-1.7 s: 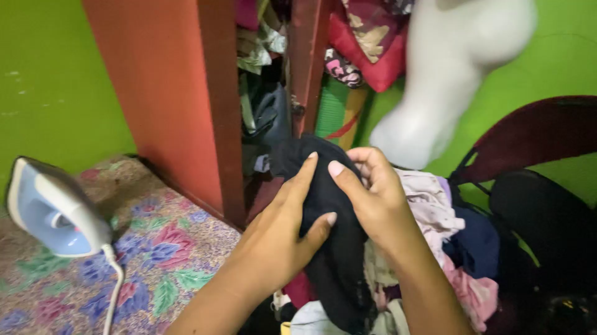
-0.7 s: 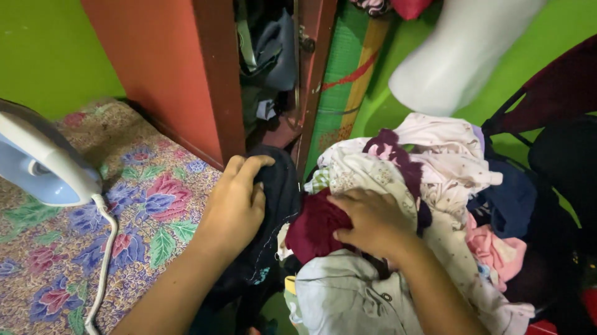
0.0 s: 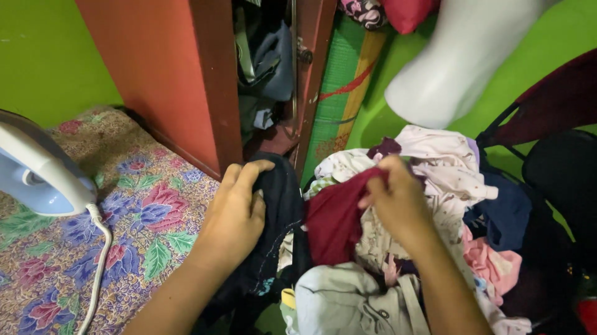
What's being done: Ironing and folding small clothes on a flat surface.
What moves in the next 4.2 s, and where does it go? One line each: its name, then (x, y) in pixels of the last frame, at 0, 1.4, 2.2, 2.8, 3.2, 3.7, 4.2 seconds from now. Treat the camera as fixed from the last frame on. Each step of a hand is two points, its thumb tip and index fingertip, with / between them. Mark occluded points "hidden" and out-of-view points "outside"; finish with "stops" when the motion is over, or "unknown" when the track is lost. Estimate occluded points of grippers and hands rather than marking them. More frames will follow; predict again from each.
black shorts with teal print: (274, 228) (78, 198) outside outside outside outside outside
maroon garment: (338, 219) (125, 200) (72, 211) stops
left hand: (260, 196)/(269, 165) (61, 127)/(62, 129) outside outside outside outside outside
right hand: (374, 175)/(375, 175) (112, 160)/(88, 103) (50, 180)/(8, 129) outside outside outside outside

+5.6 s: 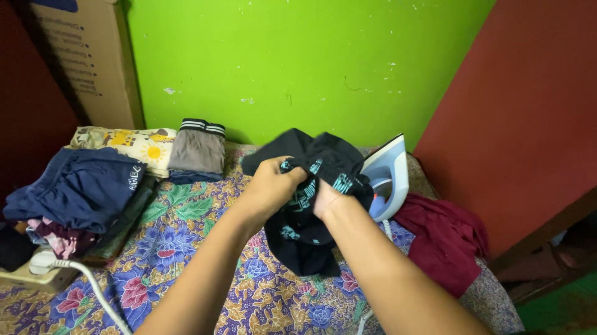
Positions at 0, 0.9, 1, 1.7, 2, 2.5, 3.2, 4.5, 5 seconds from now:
black shorts with teal print: (308, 197) (287, 190) (274, 192) (253, 205) (257, 204) (292, 213) (293, 211) (272, 185) (261, 192)
left hand: (308, 170)/(312, 177) (234, 155)/(241, 162) (206, 160)/(212, 169) (261, 152)/(267, 148) (267, 157)/(276, 152) (284, 182)/(270, 157) (274, 155)/(283, 157) (194, 148)/(210, 147) (182, 128)/(215, 133)
right hand: (303, 157)/(287, 161) (333, 145)/(315, 150) (341, 150)/(336, 150) (296, 162)/(293, 169) (272, 207)/(268, 210) (282, 152)/(278, 151) (293, 169)/(284, 169) (331, 152)/(320, 148) (343, 140)/(344, 134)

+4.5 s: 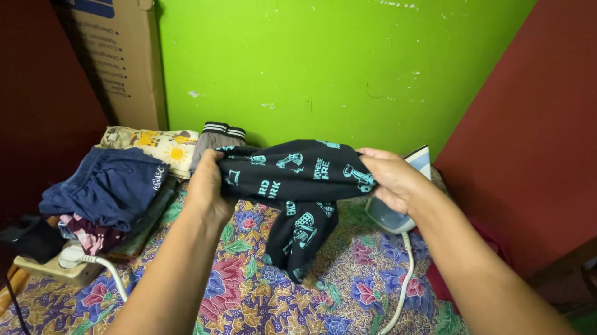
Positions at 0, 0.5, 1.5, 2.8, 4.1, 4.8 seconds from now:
black shorts with teal print: (294, 191) (284, 197) (305, 191) (293, 183) (354, 166) (360, 184)
left hand: (221, 152)/(236, 152) (212, 133)/(243, 139) (270, 148)/(239, 118) (237, 108)/(236, 104) (297, 85)/(300, 102) (336, 120)/(328, 105)
right hand: (353, 160)/(342, 156) (365, 149)/(365, 143) (314, 134)/(308, 126) (341, 143)/(341, 126) (398, 103)/(399, 89) (364, 133)/(361, 120)

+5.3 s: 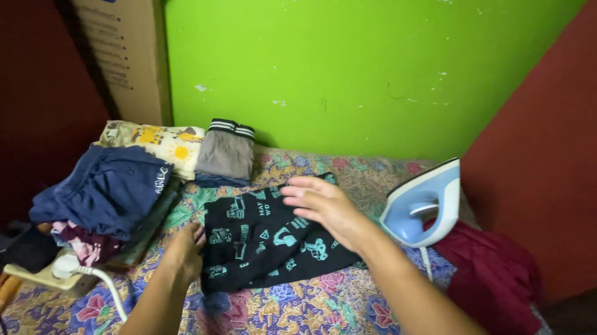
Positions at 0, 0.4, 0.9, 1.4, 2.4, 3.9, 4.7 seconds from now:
black shorts with teal print: (271, 237) (279, 232) (284, 231) (282, 206) (288, 225) (294, 200) (291, 226)
left hand: (200, 220)/(208, 220) (231, 241)/(214, 243) (227, 253)/(221, 252) (230, 210)/(237, 199) (226, 248)/(220, 263) (226, 151)/(225, 158) (230, 241)/(229, 248)
right hand: (299, 190)/(290, 182) (342, 230)/(360, 220) (363, 237)/(363, 243) (342, 202)/(341, 203) (366, 242)/(380, 237) (383, 149)/(379, 140) (362, 236)/(363, 245)

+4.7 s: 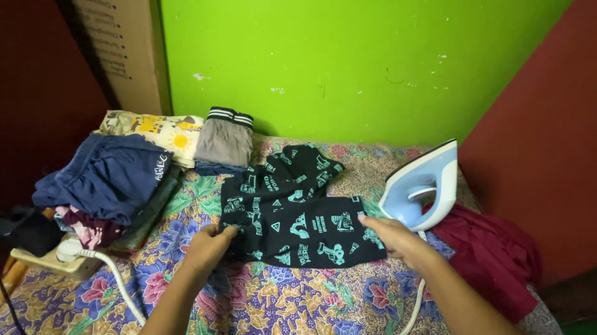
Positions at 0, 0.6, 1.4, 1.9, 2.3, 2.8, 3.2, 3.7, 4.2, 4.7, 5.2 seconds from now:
black shorts with teal print: (291, 212) (287, 214) (286, 220) stops
left hand: (231, 228)/(230, 235) (225, 237)/(227, 237) (222, 236)/(210, 233) (225, 241)/(215, 244) (229, 247)/(213, 242) (235, 249)/(231, 221) (238, 246)/(228, 226) (289, 259)/(261, 222) (236, 200)/(211, 200) (235, 199)/(221, 201) (233, 197)/(225, 199)
right hand: (361, 220)/(363, 230) (369, 238)/(370, 233) (370, 235)/(379, 235) (378, 249)/(383, 249) (375, 260)/(377, 245) (361, 233)/(360, 217) (369, 225)/(368, 212) (330, 232)/(335, 209) (318, 167)/(318, 160) (303, 156)/(311, 143) (298, 154)/(306, 157)

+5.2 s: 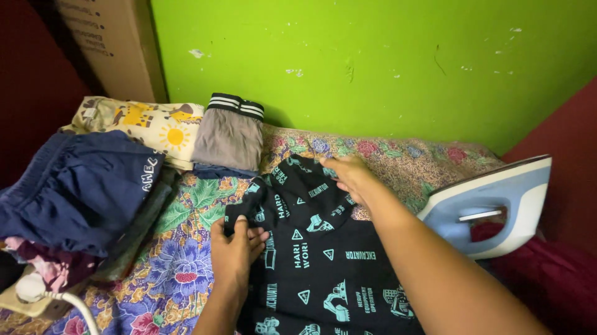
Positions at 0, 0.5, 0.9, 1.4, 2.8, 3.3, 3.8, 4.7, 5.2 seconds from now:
black shorts with teal print: (310, 249) (314, 257) (323, 279) (331, 296) (330, 289) (327, 288) (311, 269) stops
left hand: (242, 219)/(232, 218) (218, 224)/(216, 220) (207, 228)/(221, 237) (224, 266)/(229, 274) (240, 270)/(217, 249) (253, 277)/(222, 290) (227, 262)/(183, 247) (216, 269)/(195, 259) (288, 273)/(276, 256)
right hand: (322, 161)/(330, 162) (361, 184)/(362, 173) (413, 204)/(409, 197) (425, 280)/(427, 270) (390, 238)/(396, 228) (393, 253)/(418, 253) (383, 236)/(406, 232) (395, 251)/(410, 238) (332, 260)/(332, 244)

